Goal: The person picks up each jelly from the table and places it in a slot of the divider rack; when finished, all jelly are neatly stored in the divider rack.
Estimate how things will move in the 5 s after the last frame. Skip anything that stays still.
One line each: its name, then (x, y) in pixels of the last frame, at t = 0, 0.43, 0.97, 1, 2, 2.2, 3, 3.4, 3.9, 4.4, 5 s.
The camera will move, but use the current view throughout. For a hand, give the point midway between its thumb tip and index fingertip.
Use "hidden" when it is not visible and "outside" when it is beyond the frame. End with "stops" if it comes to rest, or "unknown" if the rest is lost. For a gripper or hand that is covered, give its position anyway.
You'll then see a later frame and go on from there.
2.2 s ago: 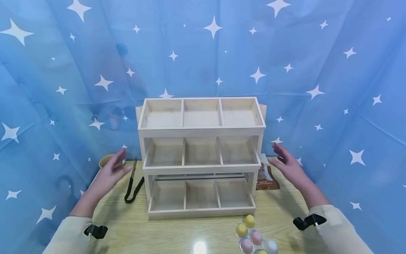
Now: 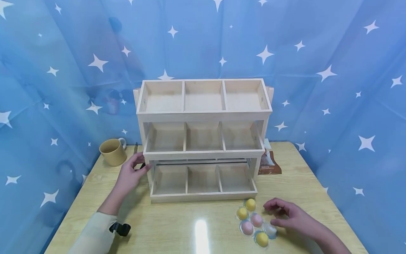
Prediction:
white jelly cup: (270, 230) (270, 228) (271, 226) (271, 226) (252, 194) (240, 188) (199, 181) (182, 182) (167, 184) (162, 186) (161, 189)
right hand: (273, 214) (275, 225) (277, 225) (277, 225) (256, 193) (243, 188) (202, 181) (186, 183) (170, 184) (165, 186) (163, 187)

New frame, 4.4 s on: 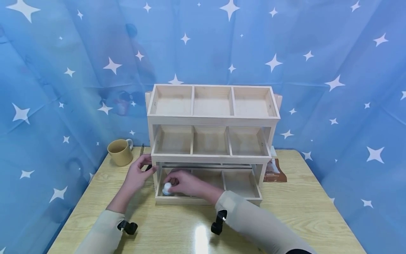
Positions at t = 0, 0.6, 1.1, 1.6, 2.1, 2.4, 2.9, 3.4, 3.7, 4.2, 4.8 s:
pink jelly cup: (261, 226) (261, 226) (261, 226) (261, 226) (261, 226) (261, 226) (261, 226) (261, 226) (262, 226) (265, 224) (256, 207)
right hand: (170, 188) (169, 189) (178, 190) (204, 195) (234, 199) (249, 207) (265, 219) (266, 224) (265, 226) (269, 226) (259, 209)

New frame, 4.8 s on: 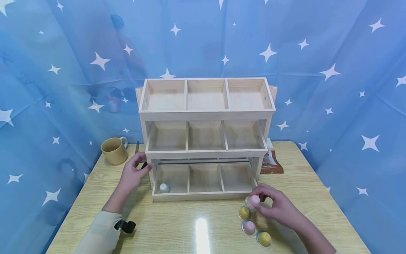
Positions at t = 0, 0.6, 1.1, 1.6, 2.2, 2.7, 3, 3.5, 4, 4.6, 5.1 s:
pink jelly cup: (253, 201) (226, 190) (203, 188) (183, 185) (174, 185) stops
right hand: (256, 202) (230, 192) (207, 190) (187, 187) (178, 186) (177, 186) (177, 186) (178, 185) (197, 187) (237, 200) (258, 212)

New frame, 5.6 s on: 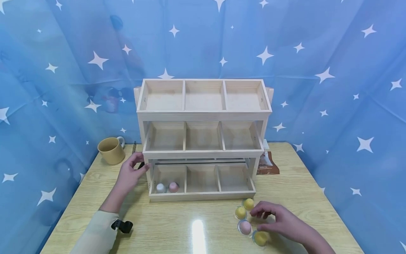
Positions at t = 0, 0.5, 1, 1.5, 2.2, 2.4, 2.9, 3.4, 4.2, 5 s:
yellow jelly cup: (261, 238) (259, 237) (259, 234) (259, 232) (255, 210) (245, 202) (225, 185) (208, 182) (195, 183) (194, 185)
right hand: (259, 222) (261, 232) (261, 232) (260, 233) (257, 212) (248, 206) (229, 187) (211, 183) (197, 185) (196, 184)

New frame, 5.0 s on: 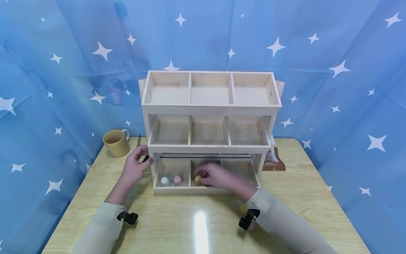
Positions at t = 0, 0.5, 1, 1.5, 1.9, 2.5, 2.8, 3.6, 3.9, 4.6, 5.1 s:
yellow jelly cup: (253, 201) (253, 201) (253, 201) (253, 201) (253, 201) (253, 201) (253, 204) (258, 201) (252, 195) (231, 183) (216, 179)
right hand: (201, 179) (212, 174) (236, 183) (261, 194) (263, 200) (259, 203) (258, 206) (264, 203) (258, 197) (236, 187) (221, 182)

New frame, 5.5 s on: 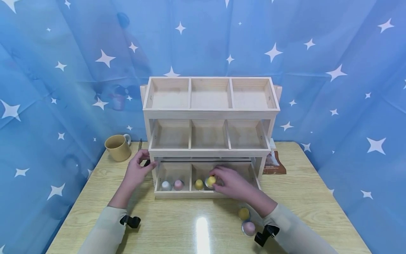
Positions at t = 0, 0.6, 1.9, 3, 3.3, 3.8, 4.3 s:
right hand: (216, 182) (214, 182) (225, 183) (246, 210) (246, 212) (245, 213) (245, 209)

